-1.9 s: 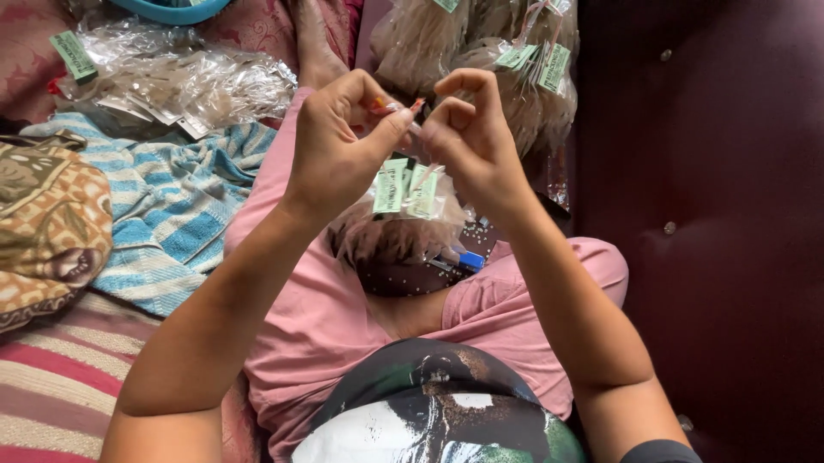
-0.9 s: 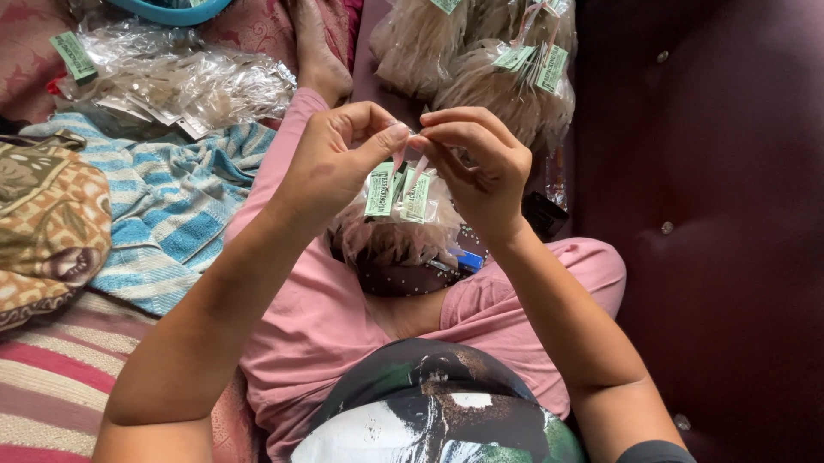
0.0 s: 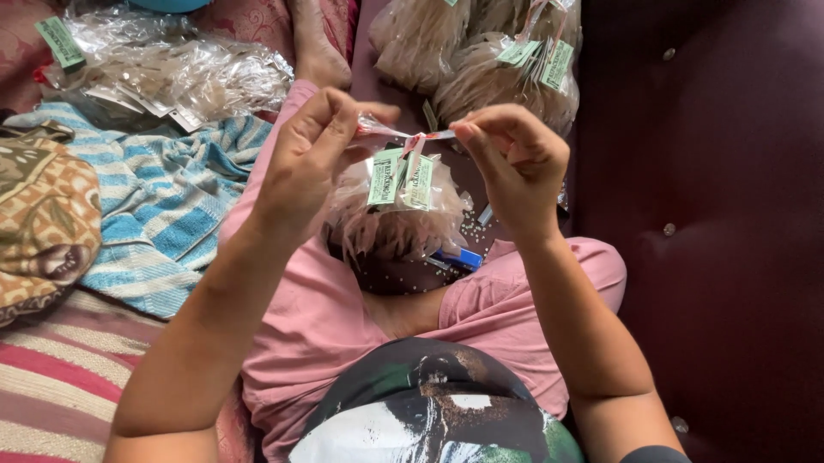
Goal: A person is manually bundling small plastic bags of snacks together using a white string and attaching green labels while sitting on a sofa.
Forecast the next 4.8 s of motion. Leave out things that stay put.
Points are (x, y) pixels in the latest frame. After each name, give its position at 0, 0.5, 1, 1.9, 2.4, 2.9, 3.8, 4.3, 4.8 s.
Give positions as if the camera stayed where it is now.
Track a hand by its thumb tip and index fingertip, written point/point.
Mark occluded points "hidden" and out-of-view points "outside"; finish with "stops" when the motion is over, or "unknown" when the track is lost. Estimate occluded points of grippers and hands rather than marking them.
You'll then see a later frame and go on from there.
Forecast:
tied bundle of snack bags with green labels: (397, 208) (399, 217) (398, 217) (388, 220) (391, 219) (399, 218) (426, 247) (436, 115) (417, 112)
plastic tying strip: (565, 173) (565, 173) (565, 173) (565, 173) (565, 173) (565, 173) (565, 173) (558, 175) (560, 147)
left hand: (357, 106)/(371, 126) (419, 160)/(413, 151) (415, 140)/(403, 131) (399, 124)/(392, 123) (389, 120)/(396, 131) (391, 128)/(395, 137) (411, 164)/(429, 129) outside unknown
right hand: (456, 123)/(462, 128) (420, 123)/(432, 126) (403, 141)/(402, 123) (406, 125)/(394, 119) (396, 137)/(402, 123) (427, 116)/(419, 116) (557, 106)/(483, 102) (566, 143)/(568, 141) (543, 164)/(548, 166)

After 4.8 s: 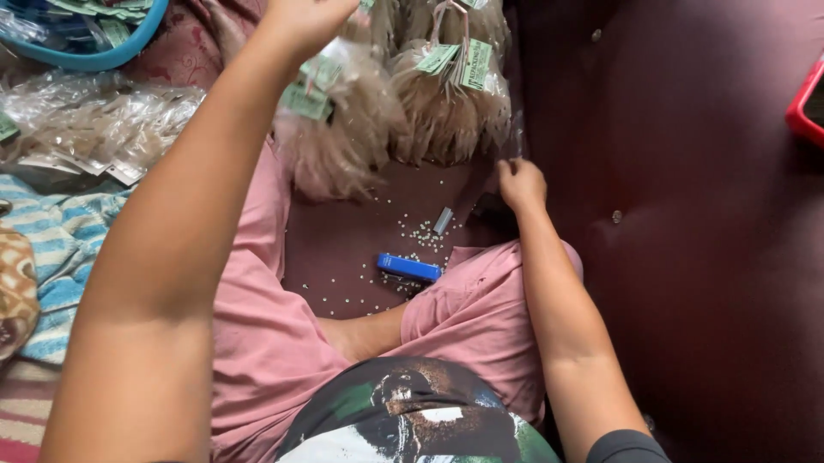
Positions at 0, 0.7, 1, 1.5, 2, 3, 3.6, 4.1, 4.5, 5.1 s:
plastic tying strip: (514, 141) (357, 204) (404, 216) (310, 229) (277, 208) hidden (320, 254) (406, 200) (375, 236) (336, 232)
right hand: (500, 161)/(507, 162) (369, 251)/(396, 230) (414, 179)/(415, 191) (343, 271)/(343, 275) (316, 235)/(324, 250) (279, 314)/(293, 315) (387, 212)/(383, 217) (549, 174)/(544, 176) (427, 195)/(383, 173) (345, 238)/(332, 233)

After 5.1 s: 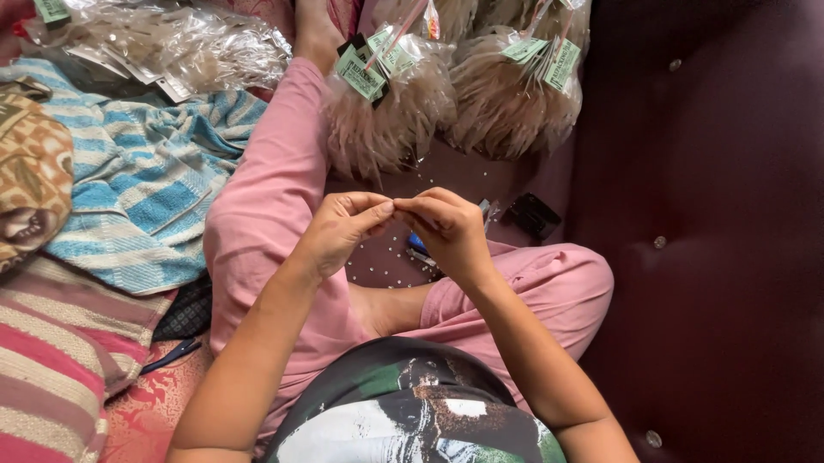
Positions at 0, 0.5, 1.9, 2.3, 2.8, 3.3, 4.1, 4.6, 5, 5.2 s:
plastic tying strip: (394, 206) (391, 206) (433, 204) (429, 191) (409, 183) (410, 189) (411, 199) (412, 198) (395, 196) (398, 196)
small stack of clear snack bags: hidden hidden (126, 15) (262, 139) (398, 220) (403, 219) (406, 221) (408, 208) (410, 227) (400, 229)
left hand: (395, 205)/(399, 203) (395, 212)/(399, 210) (128, 1)/outside (278, 98)/(292, 74) (401, 183)/(395, 166) (401, 202)/(398, 172) (404, 198)/(406, 190) (391, 186)/(390, 195) (380, 187)/(381, 194) (378, 192)/(381, 199)
right hand: (402, 213)/(393, 205) (405, 217)/(393, 206) (432, 204)/(432, 203) (431, 190)/(431, 190) (411, 185)/(412, 183) (409, 192)/(410, 188) (416, 199)/(416, 196) (432, 209)/(429, 195) (392, 205)/(386, 176) (390, 198)/(381, 195)

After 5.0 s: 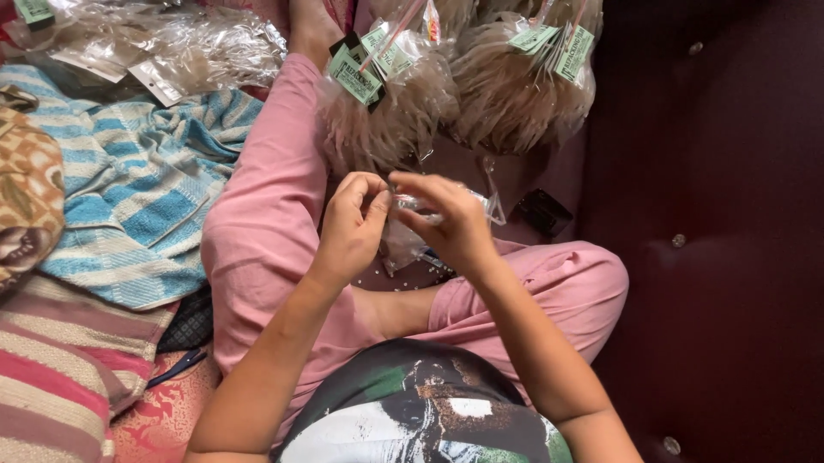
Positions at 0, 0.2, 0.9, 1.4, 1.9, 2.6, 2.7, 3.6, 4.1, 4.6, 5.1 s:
plastic tying strip: (402, 199) (405, 199) (415, 197) (414, 182) hidden hidden hidden (382, 194) (382, 192) (404, 189) (398, 187)
small stack of clear snack bags: (418, 231) (408, 233) (401, 222) (402, 223) (408, 251) (409, 252) (408, 252) (399, 260) (383, 252) (386, 237) (390, 250)
small stack of clear snack bags: (191, 62) (191, 62) (169, 56) (232, 77) (398, 202) (400, 209) (400, 220) (387, 213) (349, 197) (350, 166) (370, 196)
small stack of clear snack bags: hidden hidden hidden (210, 59) (210, 59) (210, 59) (210, 59) (210, 59) (210, 59) (205, 59) (303, 163)
left hand: (385, 190)/(387, 197) (384, 195)/(387, 201) (153, 92)/(145, 94) (251, 84)/(264, 99) (398, 209)/(403, 185) (402, 198)/(407, 199) (403, 198)/(406, 202) (366, 184)/(372, 190) (345, 170)/(349, 171) (174, 87)/(170, 81) (360, 173)/(367, 154)
right hand: (399, 209)/(392, 179) (397, 202)/(387, 200) (419, 198)/(416, 201) (420, 185)/(418, 185) (409, 198)/(409, 200) (409, 212)/(416, 174) (411, 213)/(413, 185) (381, 214)/(386, 169) (394, 191)/(389, 193) (412, 190)/(413, 193) (404, 185)/(404, 186)

